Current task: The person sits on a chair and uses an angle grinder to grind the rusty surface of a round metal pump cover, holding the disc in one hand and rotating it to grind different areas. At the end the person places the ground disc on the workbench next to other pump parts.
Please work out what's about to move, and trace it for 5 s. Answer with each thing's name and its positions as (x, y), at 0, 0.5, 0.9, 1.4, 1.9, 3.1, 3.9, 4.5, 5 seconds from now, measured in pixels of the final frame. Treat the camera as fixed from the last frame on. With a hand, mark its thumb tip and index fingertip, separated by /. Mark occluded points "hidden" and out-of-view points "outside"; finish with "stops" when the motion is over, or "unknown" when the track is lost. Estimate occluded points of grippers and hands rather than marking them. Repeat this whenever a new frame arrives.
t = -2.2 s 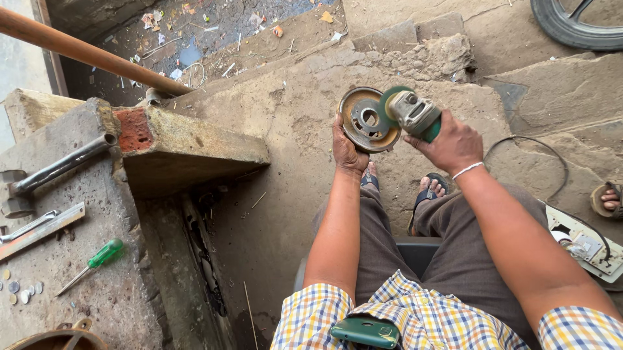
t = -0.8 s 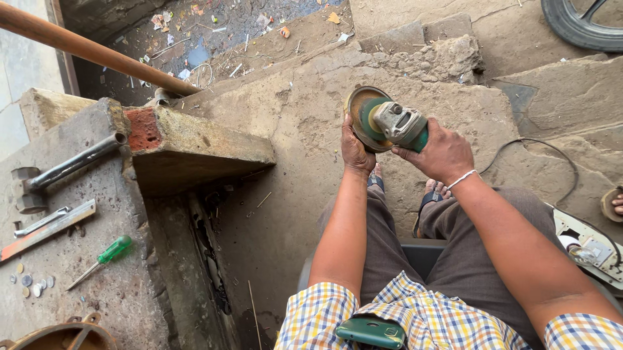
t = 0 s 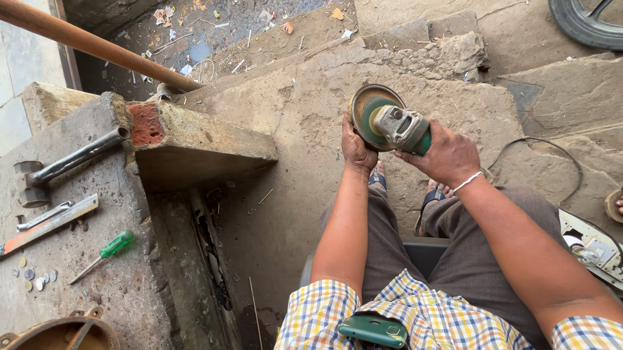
round rusty metal pump cover: (376, 117) (375, 117) (375, 117) (378, 118) (380, 118) (389, 123) (389, 124) (384, 120) (380, 117)
green angle grinder: (406, 130) (409, 131) (409, 131) (405, 127) (411, 120) (422, 110) (420, 112) stops
left hand: (342, 111)/(366, 98) (339, 112)/(361, 99) (340, 112)/(362, 99) (345, 110)/(370, 100) (348, 110)/(370, 100) (355, 111)/(379, 104) (353, 112)/(376, 104) (349, 112)/(373, 103) (346, 111)/(371, 101)
right hand: (395, 156)/(429, 128) (399, 157)/(431, 128) (398, 157)/(431, 129) (395, 156)/(430, 128) (397, 149)/(436, 125) (405, 139)/(445, 117) (406, 142)/(445, 119) stops

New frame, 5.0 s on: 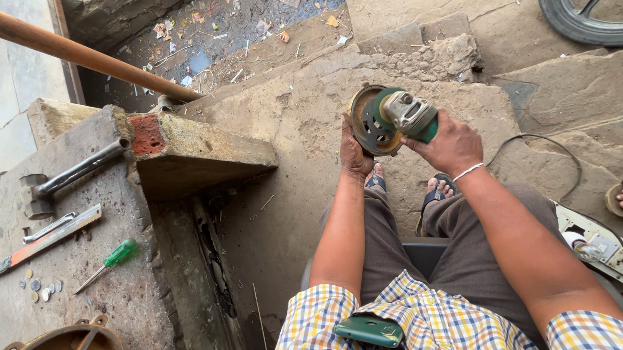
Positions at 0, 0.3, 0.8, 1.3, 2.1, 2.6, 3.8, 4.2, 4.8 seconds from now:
green angle grinder: (412, 116) (412, 116) (408, 119) (440, 92) (442, 96) (413, 110) (409, 116) (405, 127) (408, 126)
left hand: (342, 116)/(366, 105) (342, 115)/(364, 104) (345, 116)/(365, 105) (325, 120)/(343, 101) (330, 120)/(349, 106) (343, 119)/(362, 108) (340, 117)/(360, 108) stops
right hand: (399, 146)/(438, 123) (398, 146)/(437, 123) (397, 145)/(433, 121) (421, 121)/(453, 101) (421, 124)/(461, 103) (400, 137)/(438, 117) (396, 146)/(431, 120) (397, 152)/(427, 125) (398, 153)/(431, 126)

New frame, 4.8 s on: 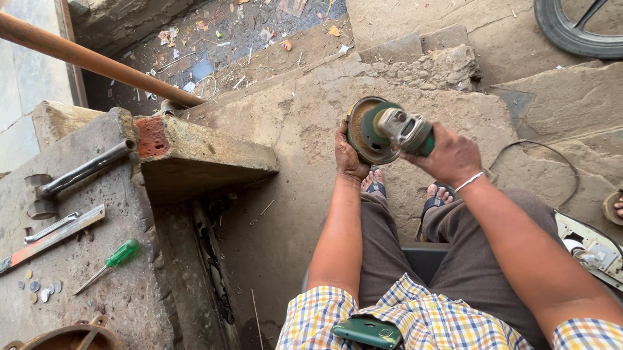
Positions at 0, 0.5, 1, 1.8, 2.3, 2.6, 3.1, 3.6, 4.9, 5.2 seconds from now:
green angle grinder: (409, 132) (459, 128) (434, 146) (413, 137) stops
right hand: (399, 158)/(432, 132) (483, 115)/(442, 120) (430, 139)/(422, 138) (400, 155)/(419, 130) (396, 157)/(413, 132) stops

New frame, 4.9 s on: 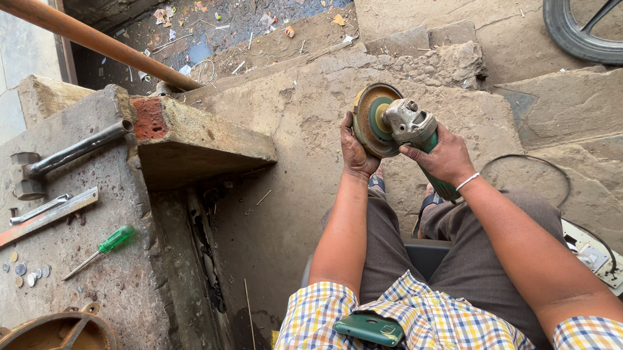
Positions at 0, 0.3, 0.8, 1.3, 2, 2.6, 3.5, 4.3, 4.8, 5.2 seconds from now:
green angle grinder: (417, 133) (416, 134) (415, 134) (416, 133) (452, 109) (432, 114) (427, 118) (422, 120) (426, 119) (432, 113)
right hand: (400, 152)/(419, 126) (400, 153)/(419, 126) (399, 154)/(418, 126) (399, 153)/(420, 126) (430, 132)/(465, 113) (415, 141)/(456, 122) (413, 146)/(453, 126) (409, 149)/(447, 128) (412, 145)/(452, 125) (415, 142)/(456, 124)

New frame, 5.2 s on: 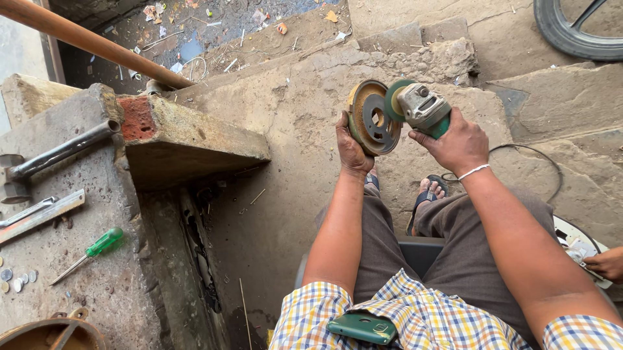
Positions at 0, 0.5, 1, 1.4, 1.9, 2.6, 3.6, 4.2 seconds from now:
green angle grinder: (424, 110) (418, 112) (416, 110) (420, 108) (418, 107) (417, 110) (412, 116) (410, 126)
left hand: (341, 113)/(361, 102) (340, 114)/(360, 101) (343, 114)/(364, 103) (346, 113)/(367, 104) (349, 112)/(370, 104) (349, 115)/(372, 105) stops
right hand: (408, 140)/(448, 121) (403, 139)/(440, 121) (401, 138)/(440, 118) (402, 136)/(441, 120) (402, 136)/(440, 118) (399, 139)/(437, 120) (397, 146)/(432, 122) (399, 153)/(431, 124)

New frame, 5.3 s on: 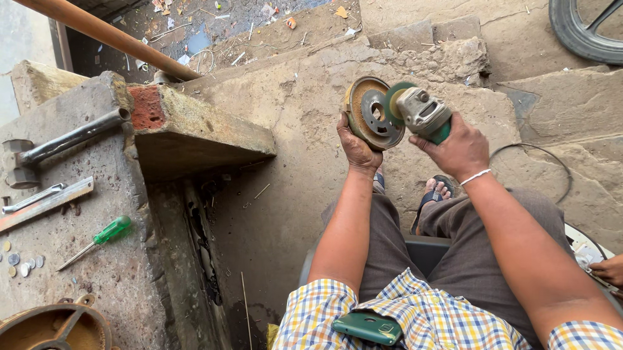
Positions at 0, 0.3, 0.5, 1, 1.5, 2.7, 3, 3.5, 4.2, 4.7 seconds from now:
round rusty metal pump cover: (375, 113) (372, 112) (370, 112) (373, 114) (375, 117) (382, 112) (387, 117) (381, 121) (374, 120) (367, 115)
green angle grinder: (424, 115) (423, 117) (419, 119) (418, 128) (413, 137) (489, 97) (489, 97) (442, 110) (428, 118) (419, 121)
left hand: (340, 114)/(360, 98) (336, 114)/(355, 98) (333, 114)/(352, 97) (334, 111)/(358, 95) (335, 108)/(355, 97) (330, 113)/(365, 96) (338, 115)/(372, 100) (337, 116)/(371, 103) (332, 114)/(366, 102) (327, 117)/(357, 101)
right hand: (407, 145)/(445, 123) (406, 148)/(442, 128) (405, 149)/(441, 127) (409, 154)/(439, 124) (408, 164)/(428, 128) (461, 121)/(493, 102) (460, 121)/(493, 103) (425, 140)/(463, 118) (413, 152)/(451, 129) (406, 151)/(444, 130)

